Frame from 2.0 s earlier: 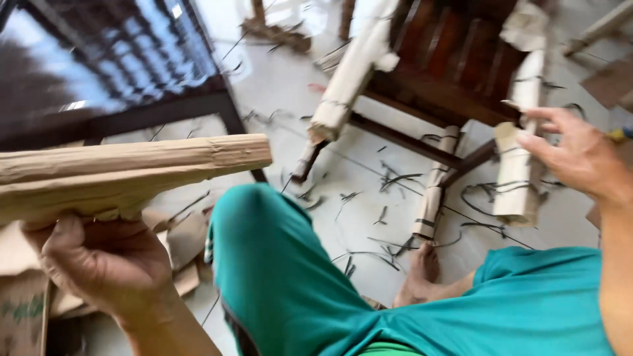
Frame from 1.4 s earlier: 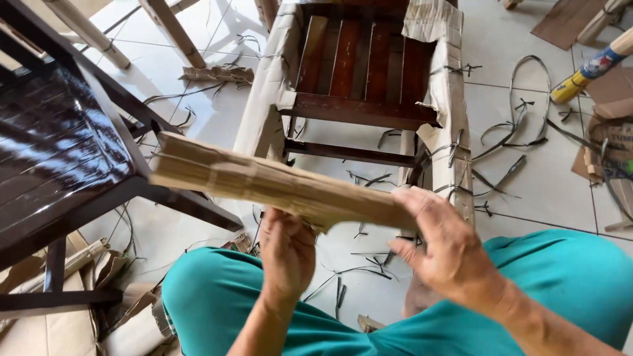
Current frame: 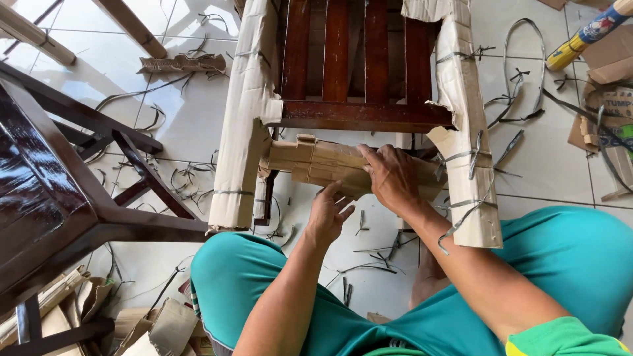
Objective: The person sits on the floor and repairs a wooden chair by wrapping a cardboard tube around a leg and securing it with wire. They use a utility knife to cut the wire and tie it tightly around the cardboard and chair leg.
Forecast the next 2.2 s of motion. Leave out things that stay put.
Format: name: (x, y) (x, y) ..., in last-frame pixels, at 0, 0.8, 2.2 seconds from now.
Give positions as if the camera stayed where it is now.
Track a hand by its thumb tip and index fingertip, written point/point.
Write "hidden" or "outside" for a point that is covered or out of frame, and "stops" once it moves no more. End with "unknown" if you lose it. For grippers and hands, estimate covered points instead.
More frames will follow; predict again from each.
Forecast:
long folded brown cardboard strip: (351, 168) (362, 196) (493, 204)
left hand: (342, 177)/(334, 184) (323, 183)/(310, 186) (247, 192)/(247, 179)
right hand: (365, 166)/(361, 149) (390, 210)/(389, 200) (499, 203)/(483, 199)

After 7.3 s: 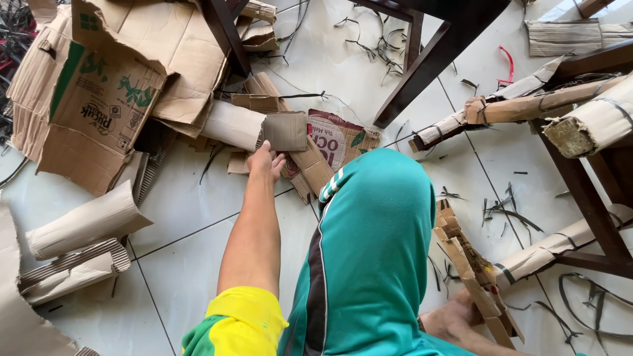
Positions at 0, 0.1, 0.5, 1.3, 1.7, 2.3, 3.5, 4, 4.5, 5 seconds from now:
small corrugated cardboard sheet: (285, 132) (287, 131) (306, 132) outside outside (600, 206) (583, 189) (592, 195) (590, 193) (576, 193)
left hand: (268, 143)/(266, 153) (270, 141)/(270, 151) (298, 144)/(299, 151) outside (604, 196)/(630, 197) (574, 185)/(587, 187) (562, 165)/(598, 155) (539, 183)/(600, 171) (594, 198)/(594, 172) (566, 186)/(577, 174)

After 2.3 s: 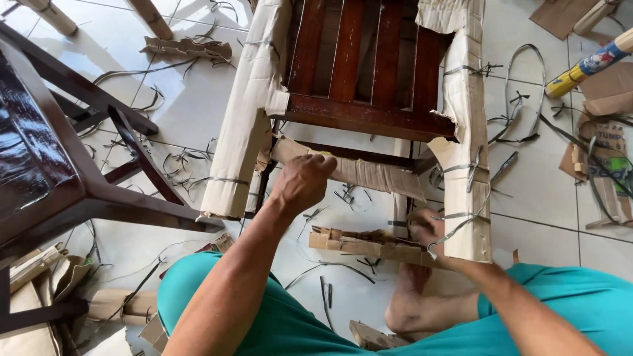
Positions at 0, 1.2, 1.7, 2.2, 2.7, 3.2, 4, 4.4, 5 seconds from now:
small corrugated cardboard sheet: (348, 170) (343, 158) (349, 158) (347, 157) (349, 159) (347, 159) (345, 159) (346, 159) (377, 155)
left hand: (322, 175)/(330, 168) (321, 155)/(327, 131) (323, 178)/(336, 141) (341, 169)/(332, 148) (335, 164)/(335, 149) (331, 160)/(330, 148) (329, 152)/(328, 145) (322, 146)/(321, 142) (350, 151)/(354, 145)
right hand: (415, 218)/(411, 203) (373, 174)/(365, 148) (375, 173)/(369, 145) (360, 167)/(367, 151) (365, 174)/(372, 164) (365, 166)/(372, 162) (370, 166)/(375, 167) (375, 160)/(379, 163) (412, 153)/(412, 159)

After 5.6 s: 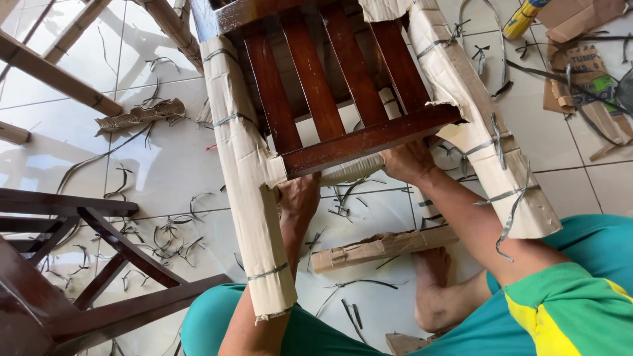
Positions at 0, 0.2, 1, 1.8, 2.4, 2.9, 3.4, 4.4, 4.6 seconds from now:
long folded brown cardboard strip: (386, 248) (386, 248) (386, 248) (386, 248) (386, 248) (386, 248) (386, 244) (374, 241) (374, 241)
short black tying string: hidden hidden hidden hidden hidden hidden hidden (427, 217) (402, 218)
left hand: (316, 171)/(317, 174) (315, 176)/(316, 177) (340, 193)/(316, 180) (329, 188)/(316, 181) (335, 194)/(327, 163) (367, 226)/(367, 213) (381, 289)/(376, 267) (388, 261)/(380, 251) (387, 231)/(397, 242)
right hand: (381, 150)/(386, 159) (382, 150)/(384, 159) (377, 183)/(379, 150) (375, 171)/(380, 152) (396, 189)/(387, 161) (420, 223)/(416, 217) (443, 211)/(443, 216) (424, 209)/(426, 206) (399, 242)/(397, 244)

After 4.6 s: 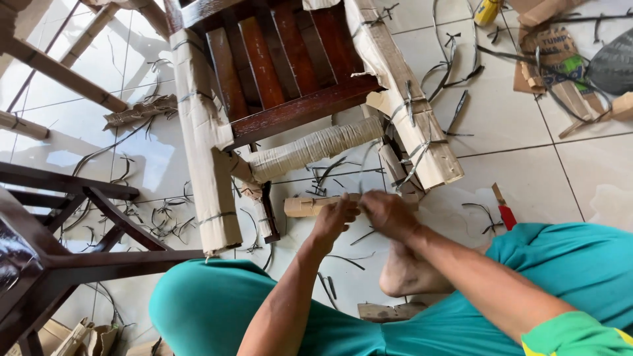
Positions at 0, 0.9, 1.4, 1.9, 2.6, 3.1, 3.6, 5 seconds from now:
short black tying string: (362, 185) (334, 174) (324, 185) (332, 190) (334, 181) (336, 182) (338, 183) (336, 159)
left hand: (346, 195)/(358, 207) (348, 193)/(346, 199) (331, 181)/(332, 187) (326, 175)/(333, 174) (333, 184)/(336, 182) (334, 188)/(337, 186) (336, 192)/(340, 192) (306, 159)/(317, 161)
right hand: (360, 207)/(359, 209) (334, 180)/(333, 181) (334, 194)/(339, 199) (339, 191)/(336, 196) (336, 187)/(337, 191) (340, 188)/(341, 189) (344, 191)/(342, 191) (355, 169)/(349, 166)

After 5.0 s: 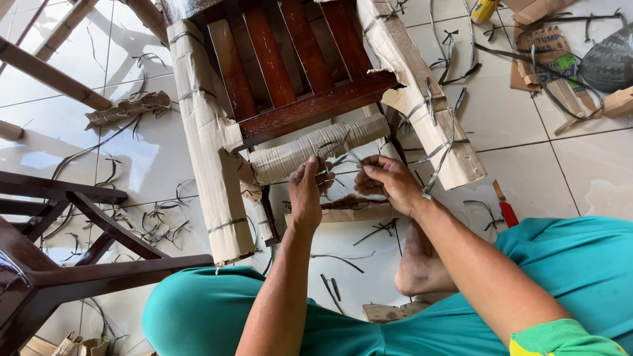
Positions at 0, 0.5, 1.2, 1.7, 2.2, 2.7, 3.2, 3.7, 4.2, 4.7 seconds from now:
short black tying string: (345, 158) (381, 119) (337, 141) (346, 148) (353, 149) stops
left hand: (313, 158)/(324, 161) (333, 169)/(340, 175) (337, 138)/(322, 130) (340, 127)/(336, 119) (352, 134)/(349, 124) (353, 142)/(343, 126) (358, 142)/(344, 135) stops
right hand: (365, 168)/(359, 165) (378, 128)/(379, 128) (354, 161)/(352, 159) (356, 166)/(355, 164) (363, 170)/(360, 170) (366, 173)/(362, 175) (365, 173)/(362, 174) (351, 160)/(349, 164) (343, 160)/(342, 160) (347, 164)/(340, 163)

